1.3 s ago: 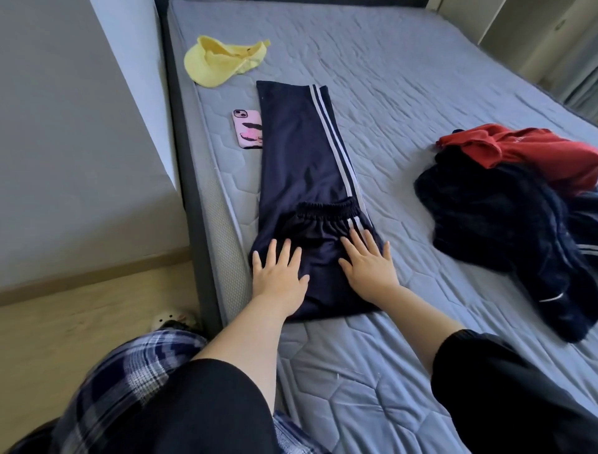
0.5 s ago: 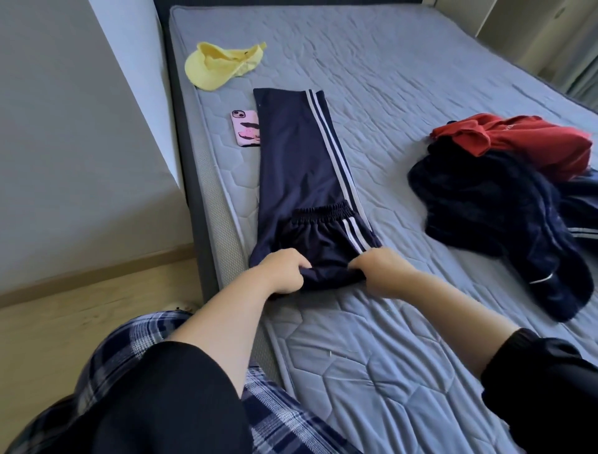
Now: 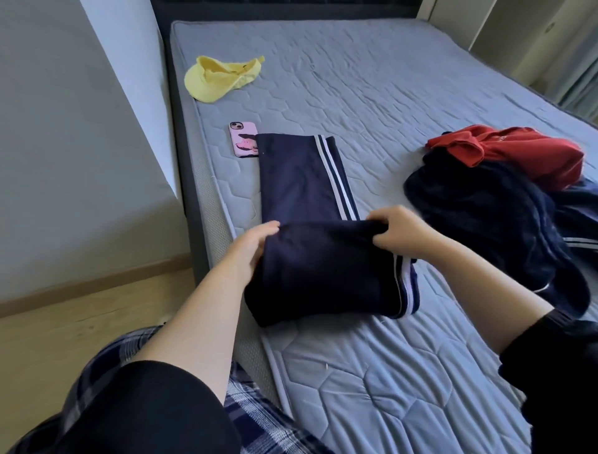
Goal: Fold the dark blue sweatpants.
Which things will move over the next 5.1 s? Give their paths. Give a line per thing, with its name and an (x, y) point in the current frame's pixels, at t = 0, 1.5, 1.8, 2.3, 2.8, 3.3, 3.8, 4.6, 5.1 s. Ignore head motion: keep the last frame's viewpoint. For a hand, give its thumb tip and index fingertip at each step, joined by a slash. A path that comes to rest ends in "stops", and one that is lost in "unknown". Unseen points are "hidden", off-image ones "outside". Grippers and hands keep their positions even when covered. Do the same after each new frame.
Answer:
dark blue sweatpants with white stripes: (322, 243) (307, 215) (306, 214) (308, 217) (322, 272) (332, 265) (325, 265) (334, 274) (290, 236)
left hand: (281, 231)/(290, 227) (311, 258)/(305, 233) (312, 258)/(303, 231) (291, 285)/(306, 244) (300, 302)/(323, 290) (261, 205)/(290, 225) (285, 249)/(269, 247) (304, 278)/(304, 279) (244, 238)/(249, 238)
right hand: (382, 239)/(369, 239) (350, 227)/(355, 199) (341, 228)/(350, 208) (346, 281)/(328, 246) (377, 300)/(367, 299) (361, 220)/(356, 221) (332, 241)/(330, 217) (370, 276)/(365, 288) (340, 229)/(324, 232)

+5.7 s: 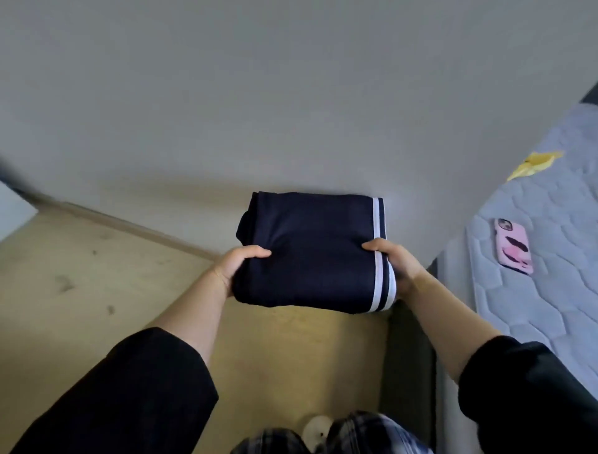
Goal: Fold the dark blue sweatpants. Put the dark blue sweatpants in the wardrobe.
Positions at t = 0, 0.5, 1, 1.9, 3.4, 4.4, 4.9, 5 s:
dark blue sweatpants with white stripes: (314, 252) outside hidden hidden hidden hidden hidden hidden
left hand: (272, 255)/(276, 255) outside unknown
right hand: (359, 250)/(349, 248) outside/(63, 36) unknown

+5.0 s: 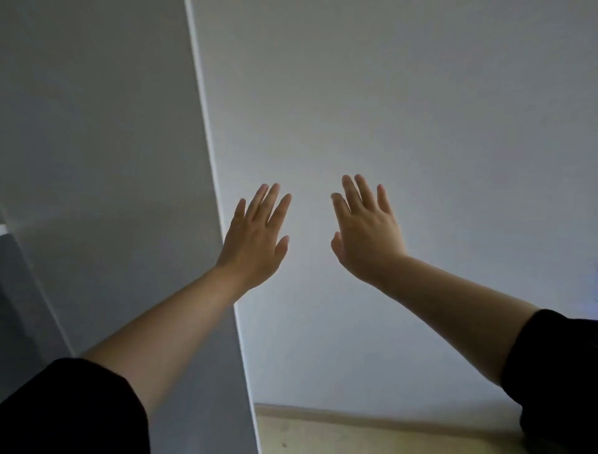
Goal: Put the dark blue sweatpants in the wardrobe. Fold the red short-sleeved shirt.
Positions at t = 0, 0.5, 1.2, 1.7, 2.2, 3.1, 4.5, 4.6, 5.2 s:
left hand: (286, 233)/(283, 193) (516, 284)/(518, 251) outside outside outside outside outside outside outside/(588, 430)
right hand: (334, 230)/(337, 190) (559, 288)/(570, 260) outside outside outside outside outside outside outside

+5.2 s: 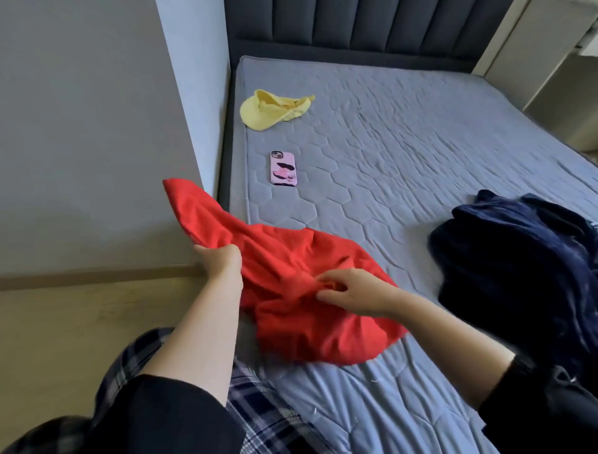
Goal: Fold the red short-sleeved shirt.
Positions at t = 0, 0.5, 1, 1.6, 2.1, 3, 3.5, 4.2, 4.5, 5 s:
red short-sleeved polo shirt: (294, 290) (299, 292) (298, 285) (299, 276) (248, 226) outside outside outside outside outside
left hand: (228, 251)/(203, 241) (306, 304)/(304, 301) (300, 311)/(304, 307) (304, 258)/(293, 235) (184, 103)/(186, 90) unknown
right hand: (318, 292)/(311, 277) (356, 275)/(346, 272) (345, 255)/(349, 273) (360, 241)/(346, 235) (192, 81)/(175, 68) outside outside outside outside outside

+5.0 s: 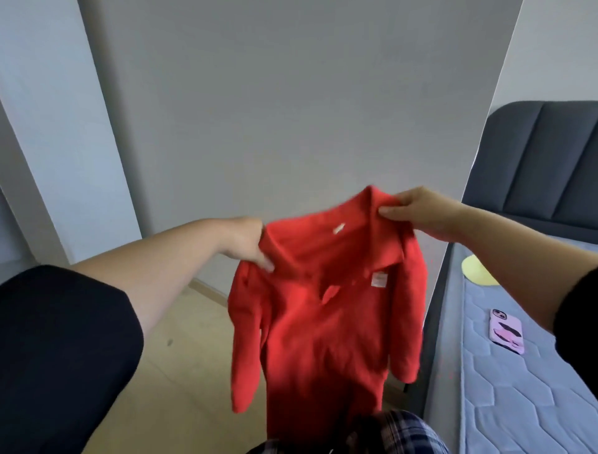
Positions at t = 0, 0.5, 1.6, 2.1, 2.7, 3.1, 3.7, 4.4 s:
red short-sleeved polo shirt: (327, 318) (338, 303) outside outside outside outside outside (589, 449)
left hand: (277, 262)/(273, 253) (298, 189)/(286, 197) outside (520, 357)/(524, 370) (514, 425)/(498, 389) (503, 438)/outside (469, 435)/(475, 438) outside
right hand: (377, 211)/(371, 210) (410, 222)/(435, 228) outside outside outside outside outside outside

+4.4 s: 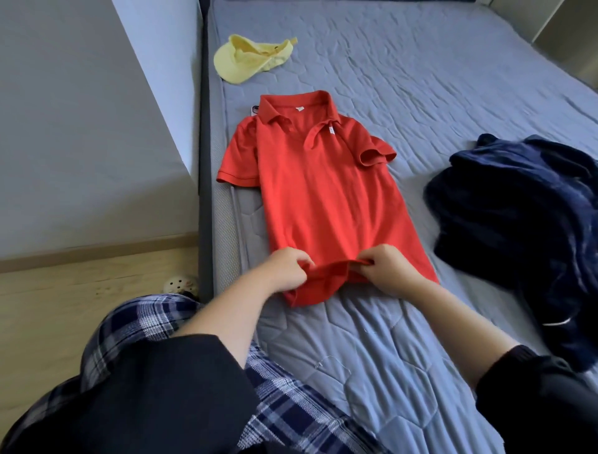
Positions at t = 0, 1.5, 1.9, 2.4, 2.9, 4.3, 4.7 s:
red short-sleeved polo shirt: (322, 197) (323, 193) (322, 206) (327, 206) (327, 205) (342, 228) (332, 220)
left hand: (296, 273)/(316, 266) (234, 238)/(241, 237) (227, 242)/(243, 228) (285, 253)/(290, 255) (266, 250)/(279, 249) (281, 328)/(275, 342) (252, 262)/(266, 268)
right hand: (351, 265)/(366, 274) (430, 257)/(425, 263) (408, 242)/(417, 259) (322, 260)/(326, 244) (324, 269)/(319, 255) (451, 269)/(449, 256) (340, 244)/(342, 232)

